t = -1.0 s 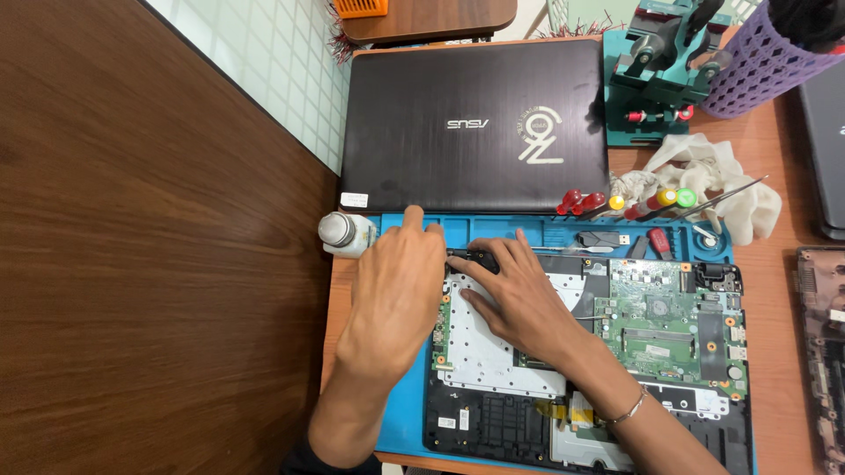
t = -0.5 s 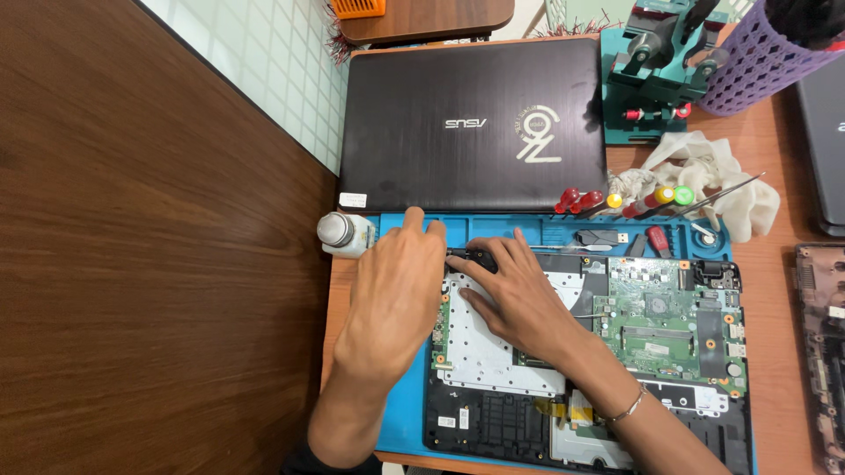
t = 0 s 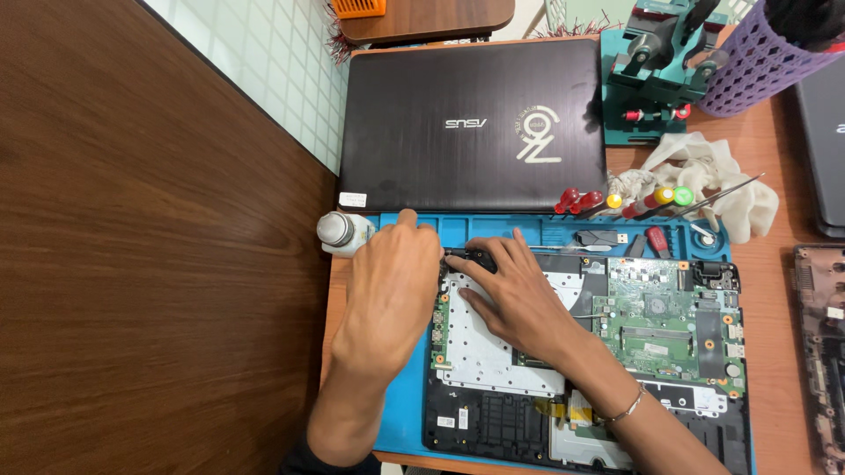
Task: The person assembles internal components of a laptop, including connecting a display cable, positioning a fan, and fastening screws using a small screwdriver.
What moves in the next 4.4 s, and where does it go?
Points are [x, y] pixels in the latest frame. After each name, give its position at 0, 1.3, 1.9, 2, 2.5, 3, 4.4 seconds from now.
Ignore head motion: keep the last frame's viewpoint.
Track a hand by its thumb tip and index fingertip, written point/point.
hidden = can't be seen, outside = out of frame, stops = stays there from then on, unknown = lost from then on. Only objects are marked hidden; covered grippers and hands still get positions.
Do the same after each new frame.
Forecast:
small screwdriver: [437, 259] [436, 257] [440, 254] [441, 253] [438, 259] [386, 251] [398, 227]
left hand: [425, 250]/[416, 256] [421, 248]/[410, 263] [426, 260]/[422, 256] [422, 256]/[422, 250] [426, 253]/[415, 263] [391, 244]/[376, 256] [408, 238]/[390, 242]
right hand: [464, 296]/[448, 258] [466, 296]/[450, 257] [466, 297]/[448, 260] [465, 296]/[449, 261] [465, 297]/[447, 261] [448, 301]/[433, 263] [452, 291]/[444, 252]

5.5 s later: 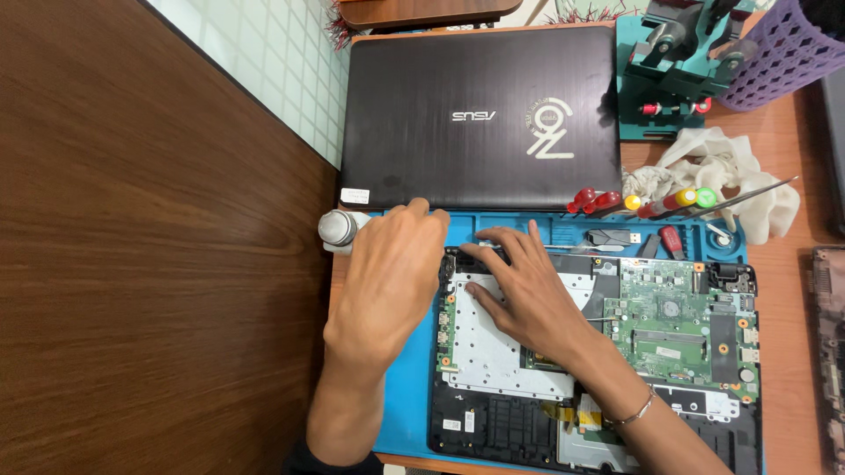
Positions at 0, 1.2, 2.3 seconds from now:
small screwdriver: [441, 243] [452, 247] [450, 221]
left hand: [429, 240]/[431, 234] [449, 241]/[432, 250] [433, 257]/[442, 241]

